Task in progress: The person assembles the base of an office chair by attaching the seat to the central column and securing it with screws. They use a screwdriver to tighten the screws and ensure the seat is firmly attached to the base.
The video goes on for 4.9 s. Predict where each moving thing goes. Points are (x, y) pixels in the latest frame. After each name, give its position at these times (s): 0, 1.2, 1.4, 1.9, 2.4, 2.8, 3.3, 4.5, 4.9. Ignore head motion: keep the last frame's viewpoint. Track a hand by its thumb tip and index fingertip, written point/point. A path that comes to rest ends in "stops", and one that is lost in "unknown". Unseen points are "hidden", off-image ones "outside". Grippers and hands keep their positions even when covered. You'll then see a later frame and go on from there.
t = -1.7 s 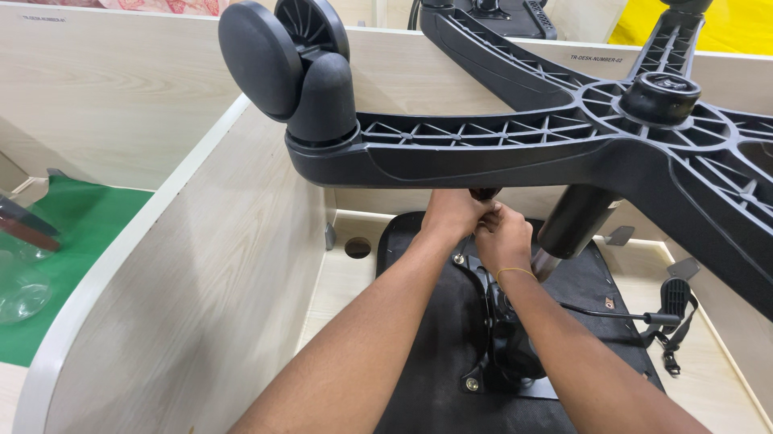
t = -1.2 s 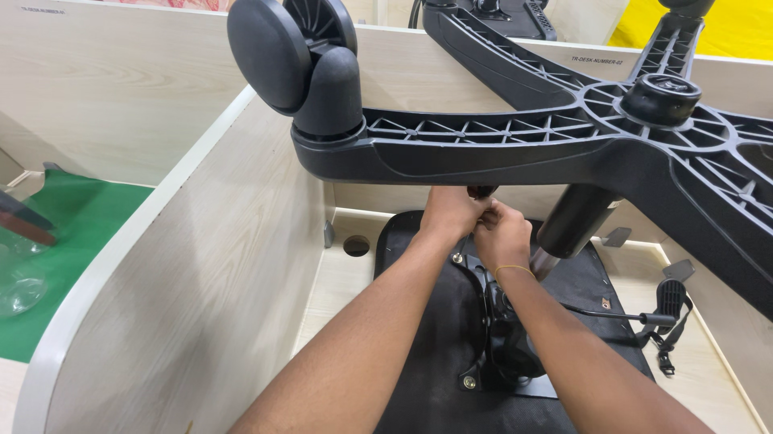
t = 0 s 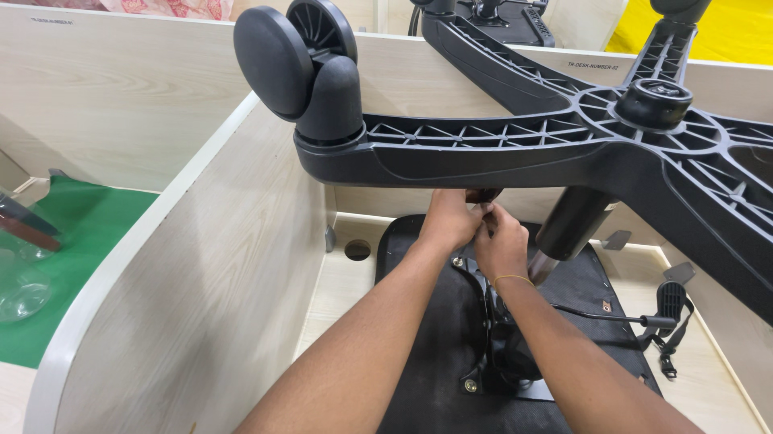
left hand: (487, 206)/(485, 186) (499, 202)/(485, 191) (493, 199)/(487, 189) (508, 205)/(493, 195) (504, 188)/(486, 177) (496, 183)/(492, 186) stops

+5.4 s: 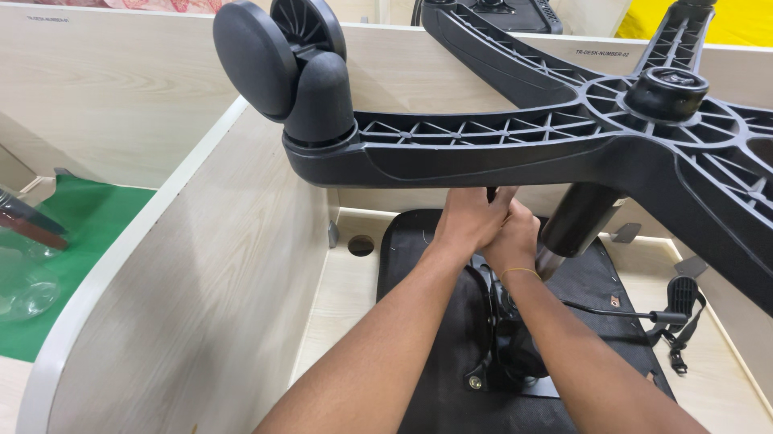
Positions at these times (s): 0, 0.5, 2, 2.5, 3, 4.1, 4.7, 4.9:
left hand: (513, 183)/(498, 179) (505, 181)/(496, 190) (503, 181)/(502, 183) (494, 194)/(501, 191) (498, 182)/(494, 184) (490, 180)/(482, 183) (497, 182)/(489, 183) (495, 185)/(490, 185)
right hand: (474, 215)/(487, 211) (473, 223)/(479, 211) (484, 206)/(493, 192) (481, 197)/(489, 189) (484, 196)/(490, 183) (477, 209)/(481, 201) stops

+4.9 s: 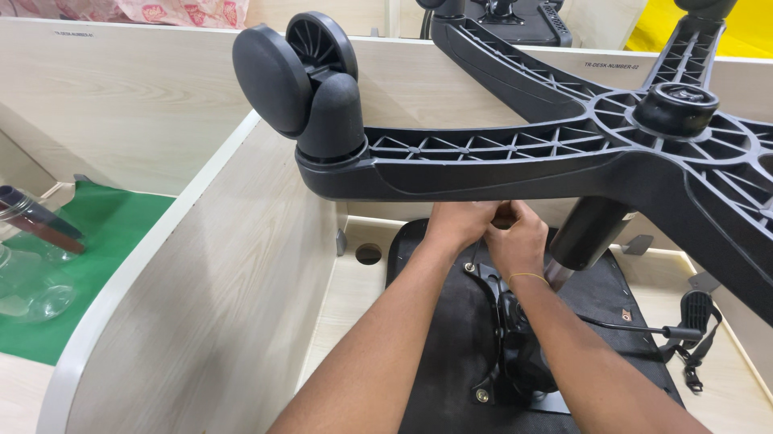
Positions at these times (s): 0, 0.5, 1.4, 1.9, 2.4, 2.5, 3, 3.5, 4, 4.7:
screwdriver with dark handle: (500, 215) (499, 215) (492, 212) (500, 214) (495, 215) (495, 214) (494, 215) (483, 219) stops
left hand: (500, 190)/(495, 190) (507, 198)/(491, 190) (490, 223)/(489, 202) (505, 226)/(495, 211) (496, 223)/(492, 206) (495, 224)/(494, 203) (502, 224)/(493, 207) (499, 229)/(486, 212) (496, 226)/(476, 215) (504, 229)/(488, 212)
right hand: (484, 219)/(491, 209) (487, 215)/(490, 207) (487, 227)/(492, 218) (486, 226)/(488, 218) (487, 228)/(487, 216) (489, 227)/(488, 219) (489, 228)/(497, 213) (487, 226)/(494, 236) (480, 227)/(489, 230) (488, 228)/(496, 229)

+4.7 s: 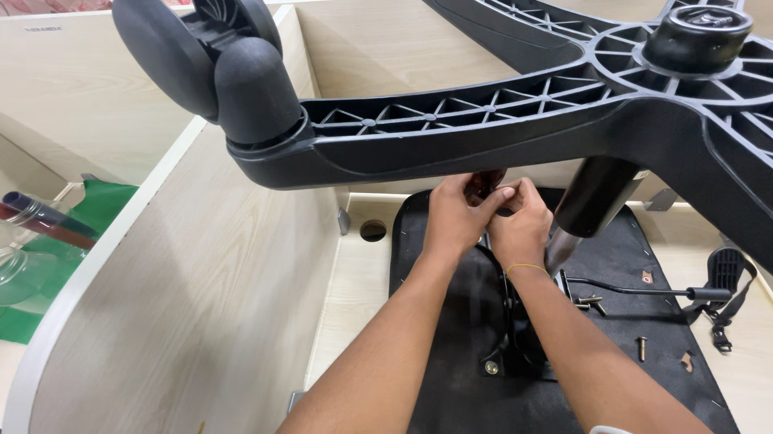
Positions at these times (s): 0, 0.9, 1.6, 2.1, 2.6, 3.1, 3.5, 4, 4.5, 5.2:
screwdriver with dark handle: (484, 186) (481, 185) (483, 184) (495, 183) (489, 184) (501, 198) (513, 196) (501, 205) (501, 198) (500, 199)
left hand: (505, 195)/(487, 179) (492, 182)/(486, 170) (494, 182)/(493, 175) (502, 184)/(494, 172) (517, 167)/(501, 171) (507, 174)/(504, 178) (515, 166)/(511, 173) (501, 187)/(500, 179) (540, 170)/(527, 169) (537, 165)/(528, 166)
right hand: (489, 195)/(498, 196) (491, 196)/(484, 183) (493, 194)/(488, 178) (495, 200)/(495, 170) (486, 198)/(488, 185) (492, 195)/(499, 182) (493, 197)/(500, 181) (497, 190)/(500, 180) (502, 196)/(502, 171) (501, 201)/(502, 178)

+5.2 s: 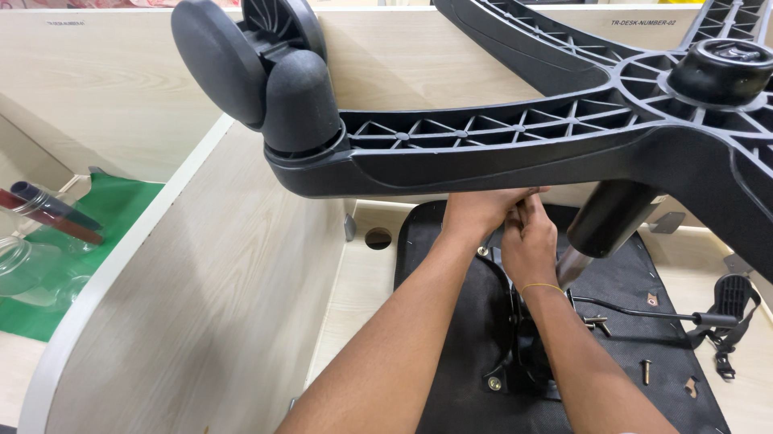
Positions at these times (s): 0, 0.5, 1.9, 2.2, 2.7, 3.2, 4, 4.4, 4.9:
screwdriver with dark handle: (512, 212) (512, 211) (515, 207) (520, 209) (522, 200) (523, 202) (523, 201) (528, 203) (519, 203)
left hand: (552, 181)/(542, 181) (525, 177)/(514, 183) (527, 174)/(517, 173) (523, 180)/(518, 182) (521, 171)/(517, 171) (523, 172)/(519, 174) (523, 173)/(518, 175) (523, 180)/(516, 191) (520, 177)/(515, 173)
right hand: (512, 214)/(514, 191) (513, 208)/(508, 195) (504, 204)/(511, 193) (499, 197)/(511, 191) (507, 197)/(512, 180) (508, 197)/(513, 181) (505, 200)/(514, 183) (503, 198)/(514, 190) (503, 194)/(517, 186)

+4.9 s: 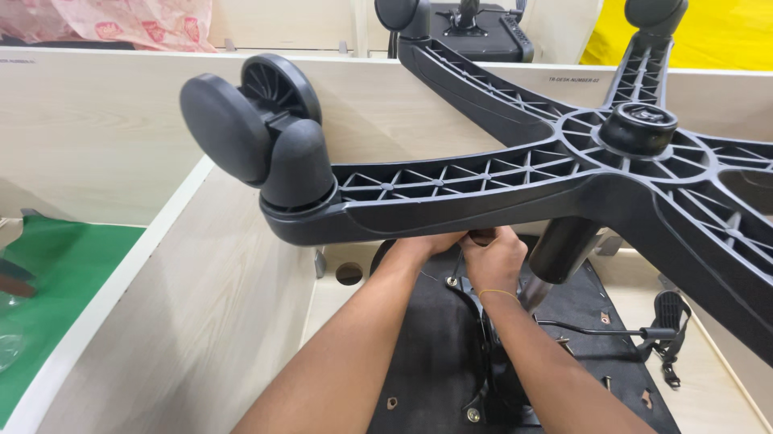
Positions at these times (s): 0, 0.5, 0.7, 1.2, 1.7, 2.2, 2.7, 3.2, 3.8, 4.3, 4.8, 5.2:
screwdriver with dark handle: (476, 237) (446, 291) (430, 338) (419, 358) (424, 355) (447, 358) (479, 376) (608, 415) outside outside outside outside
black five-legged chair base with casters: (632, 147) (632, 147) (632, 147) (632, 147) (632, 147) (632, 147) (632, 147) (632, 147) (705, 132) (682, 146) (681, 164) (681, 164)
metal screw: hidden hidden hidden (565, 356) (568, 352) (601, 365) (635, 313) (732, 257) outside outside (575, 290) (545, 277)
left hand: (476, 214)/(471, 210) (453, 301)/(450, 270) (438, 347)/(440, 324) (421, 412)/(448, 396) (455, 421)/(447, 402) (451, 375)/(419, 354) (501, 374)/(473, 363) (656, 376)/(589, 376) outside/(700, 367) outside/(607, 371) outside/(459, 422) outside/(471, 431)
right hand: (462, 229)/(474, 222) (486, 308)/(479, 302) (547, 359)/(529, 349) (592, 383)/(580, 366) (569, 359)/(578, 348) (600, 372)/(603, 364) (634, 305)/(619, 306) (728, 255)/(720, 239) outside outside (582, 286)/(569, 280) (550, 276)/(542, 267)

